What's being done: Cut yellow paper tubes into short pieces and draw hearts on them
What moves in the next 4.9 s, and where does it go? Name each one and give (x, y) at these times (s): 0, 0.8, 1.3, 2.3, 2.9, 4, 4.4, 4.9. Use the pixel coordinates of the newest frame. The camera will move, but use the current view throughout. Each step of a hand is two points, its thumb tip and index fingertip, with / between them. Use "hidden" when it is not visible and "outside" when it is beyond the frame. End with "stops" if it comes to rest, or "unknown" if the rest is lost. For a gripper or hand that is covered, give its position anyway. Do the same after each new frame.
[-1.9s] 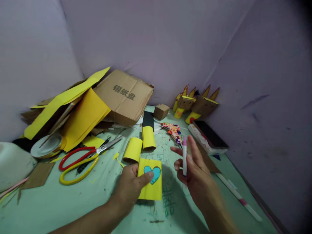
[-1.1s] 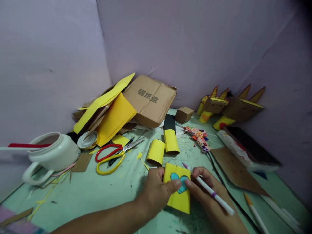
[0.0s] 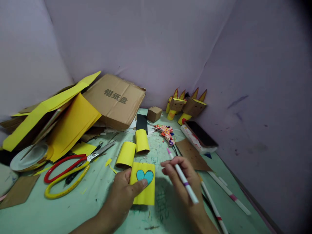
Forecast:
white marker with purple tip: (182, 176) (179, 181) (177, 180) (175, 188) (174, 187) (178, 185) stops
left hand: (152, 178)/(149, 176) (155, 182)/(152, 179) (155, 181)/(151, 180) (158, 184)/(152, 180) (158, 185)/(151, 182) (154, 182)/(151, 178) stops
right hand: (166, 166)/(169, 166) (161, 172)/(158, 173) (156, 173)/(155, 177) (152, 179)/(151, 181) (152, 179)/(150, 181) (155, 175)/(155, 182) stops

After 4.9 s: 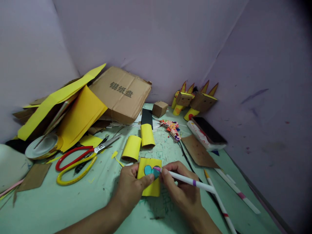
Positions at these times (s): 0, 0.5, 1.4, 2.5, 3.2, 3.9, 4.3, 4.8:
white marker with purple tip: (185, 179) (187, 179) (186, 187) (187, 181) (186, 182) (187, 183) (186, 184) (184, 185)
left hand: (160, 174)/(157, 172) (160, 174)/(157, 171) (160, 175)/(156, 172) (160, 174)/(156, 171) (159, 172)/(154, 169) (158, 170)/(152, 166) stops

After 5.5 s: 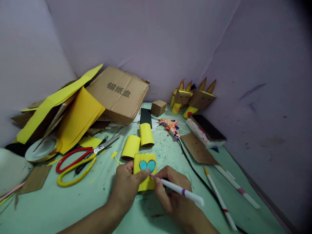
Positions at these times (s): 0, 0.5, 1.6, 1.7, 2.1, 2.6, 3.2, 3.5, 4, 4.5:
flattened yellow paper tube: (145, 174) (145, 174) (150, 180) (150, 180) (149, 181) (148, 181) (148, 181) (148, 180) (149, 178) (150, 178)
blue paper heart: (147, 167) (148, 167) (153, 173) (152, 174) (147, 172) (146, 171) (146, 172) (147, 171) (150, 171) (152, 171)
white marker with purple tip: (177, 189) (174, 189) (198, 176) (192, 181) (181, 180) (174, 174) (175, 172) (177, 170) (187, 178) (173, 174)
left hand: (156, 171)/(150, 165) (155, 170)/(150, 166) (159, 175)/(158, 173) (160, 176)/(158, 175) (162, 176)/(153, 178) (164, 175)/(151, 179) (164, 176)/(153, 179) (164, 175)/(154, 177) (155, 174)/(153, 171) (157, 173)/(155, 169)
right hand: (157, 178)/(157, 184) (156, 181)/(155, 187) (185, 165)/(173, 153) (176, 171)/(162, 167) (155, 174)/(155, 179) (153, 174)/(151, 181) (153, 171)/(150, 174) (155, 167)/(153, 170) (170, 159)/(171, 155) (155, 170)/(166, 163)

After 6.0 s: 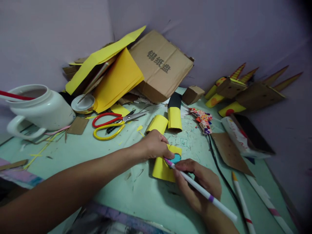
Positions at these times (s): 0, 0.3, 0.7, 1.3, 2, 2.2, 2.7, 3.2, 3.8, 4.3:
flattened yellow paper tube: (166, 164) (166, 165) (166, 165) (165, 165) (165, 165) (165, 165) (166, 165) (171, 163) (176, 162) (177, 156)
blue paper heart: (174, 159) (174, 159) (174, 159) (173, 161) (174, 161) (173, 161) (174, 161) (178, 161) (203, 137) (203, 137)
white marker with purple tip: (200, 189) (197, 188) (200, 190) (209, 192) (206, 192) (203, 190) (219, 192) (210, 173) (230, 160) (207, 164)
left hand: (175, 158)/(168, 149) (174, 159)/(169, 152) (174, 159)/(168, 152) (174, 159)/(167, 153) (173, 158)/(167, 154) (173, 158)/(168, 154) (174, 159)/(169, 153) (182, 158)/(172, 153) (178, 167)/(179, 149) (181, 161)/(178, 139)
right hand: (175, 172)/(175, 172) (174, 170)/(173, 172) (176, 173)/(175, 177) (181, 175)/(183, 184) (178, 175)/(178, 179) (177, 175)/(178, 179) (188, 171)/(191, 178) (184, 158)/(187, 152) (214, 144)/(220, 143) (187, 167)/(194, 149)

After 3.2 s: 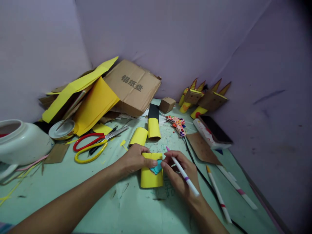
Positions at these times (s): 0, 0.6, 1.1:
flattened yellow paper tube: (152, 171) (155, 168) (155, 163)
blue paper heart: (156, 167) (173, 142) (173, 142)
white marker with purple tip: (182, 172) (197, 156) (179, 164)
left hand: (159, 164)/(152, 161) (156, 173)/(158, 157) (157, 167)/(156, 147)
right hand: (162, 163)/(164, 157) (183, 146)/(189, 144) (163, 171)/(169, 154)

